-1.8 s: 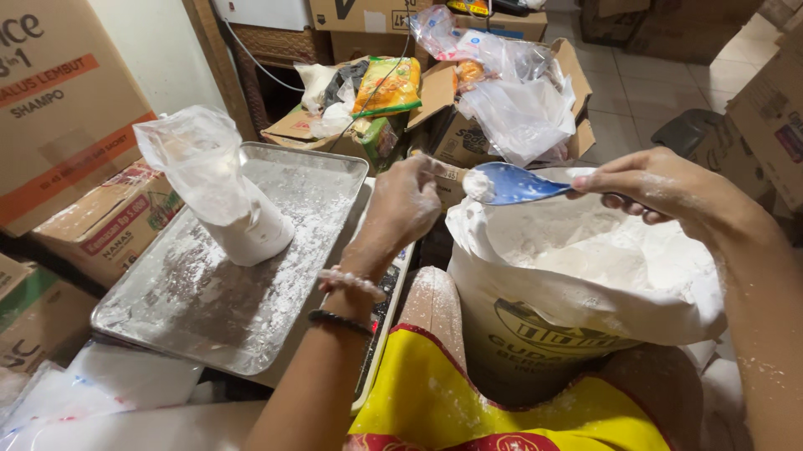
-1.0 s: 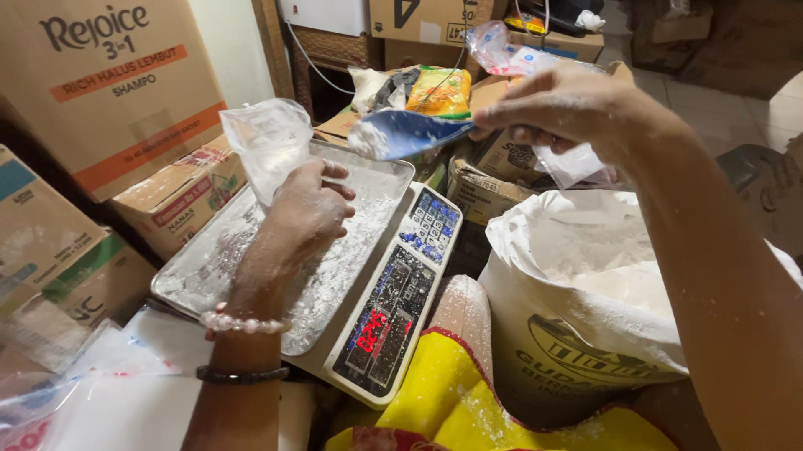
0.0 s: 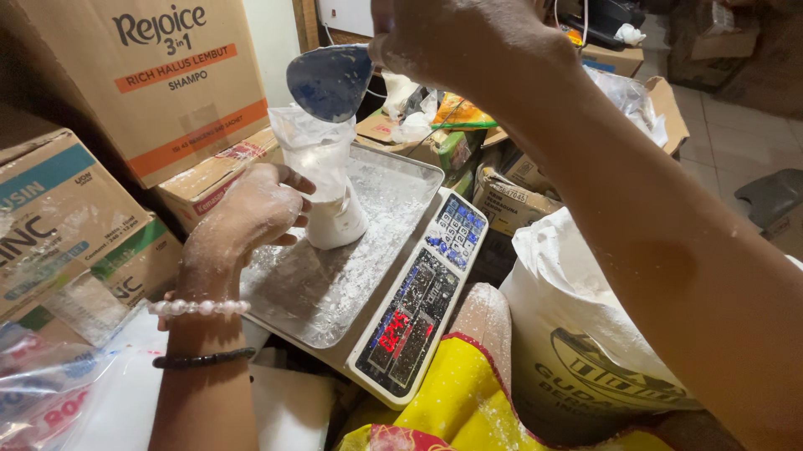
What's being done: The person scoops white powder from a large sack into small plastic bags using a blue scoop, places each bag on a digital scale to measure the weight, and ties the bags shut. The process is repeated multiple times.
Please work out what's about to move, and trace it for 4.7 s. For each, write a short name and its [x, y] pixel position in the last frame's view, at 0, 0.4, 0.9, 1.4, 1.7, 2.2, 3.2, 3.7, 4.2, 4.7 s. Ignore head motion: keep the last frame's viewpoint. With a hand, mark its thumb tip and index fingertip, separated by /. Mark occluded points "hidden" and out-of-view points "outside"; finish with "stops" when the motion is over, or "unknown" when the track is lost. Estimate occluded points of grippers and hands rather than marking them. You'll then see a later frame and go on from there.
blue plastic scoop: [333, 80] [351, 82] [371, 82] [403, 92] [424, 101] [543, 143] [631, 258] [611, 244] stops
left hand: [292, 201]/[311, 197] [293, 201]/[309, 197] [302, 201]/[319, 195] [321, 198]/[333, 193] [335, 203]/[341, 198] [390, 208]/[401, 196] [575, 260]/[578, 244] [548, 247]/[566, 236] [463, 217]/[493, 196] [314, 205]/[330, 201]
right hand: [379, 54]/[397, 31] [404, 59]/[424, 43] [432, 67]/[458, 39] [456, 80]/[482, 54] [472, 87]/[499, 63] [561, 131]/[578, 116] [613, 246]/[609, 241] [576, 247]/[575, 239] [491, 206]/[490, 195] [357, 134]/[363, 142]

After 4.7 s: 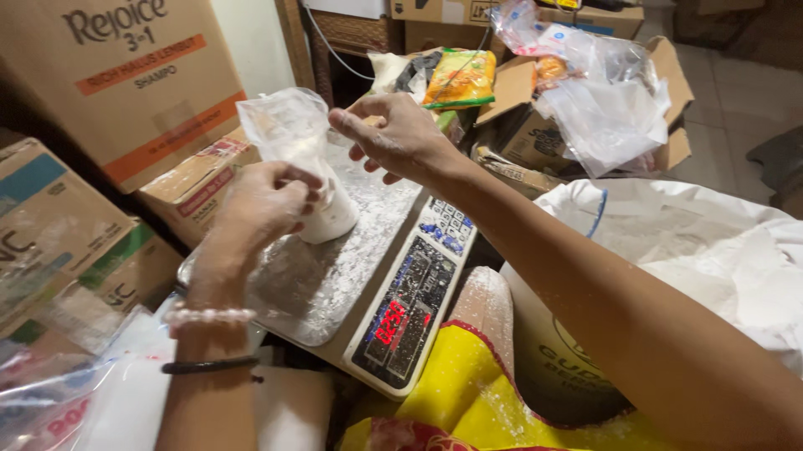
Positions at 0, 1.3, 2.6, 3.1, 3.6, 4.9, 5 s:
small clear plastic bag of white powder: [305, 163] [293, 166] [297, 168] [297, 163] [312, 184] [327, 203] [327, 207]
left hand: [297, 194]/[314, 189] [257, 120]/[259, 137] [240, 102]/[240, 103] [215, 116]/[219, 116] [279, 104]/[282, 99] [302, 128]/[311, 161] [322, 137]/[320, 159]
right hand: [332, 116]/[343, 125] [298, 81]/[304, 86] [322, 86]/[316, 83] [336, 105]/[326, 60] [262, 166]/[274, 145] [292, 139]/[283, 144] [297, 132]/[292, 130]

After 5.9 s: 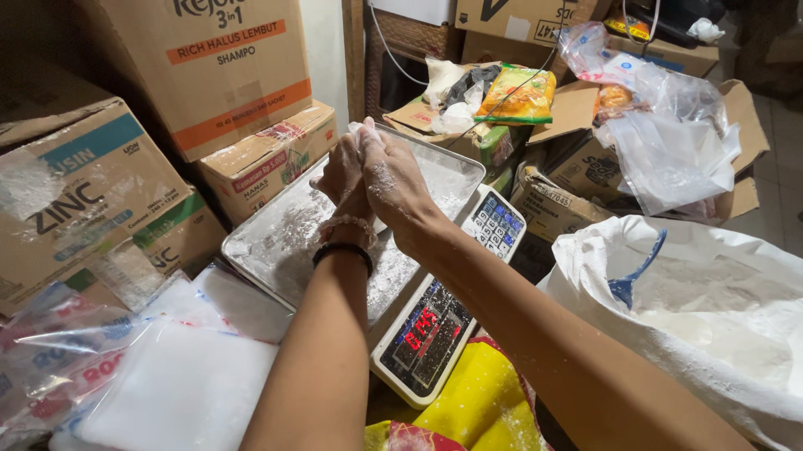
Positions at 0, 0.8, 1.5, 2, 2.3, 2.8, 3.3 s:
small clear plastic bag of white powder: [373, 200] [369, 182] [387, 201] [366, 207] [363, 205] [368, 208] [374, 217]
left hand: [364, 126]/[350, 149] [366, 130]/[363, 161] [396, 139]/[388, 170] [393, 175]/[384, 186] [388, 158]/[382, 184] [362, 183]/[387, 159] [365, 176]/[364, 176]
right hand: [366, 130]/[344, 147] [361, 154]/[367, 126] [386, 160]/[379, 121] [403, 152]/[413, 165] [385, 134]/[390, 140] [373, 150]/[367, 158] [388, 151]/[380, 167]

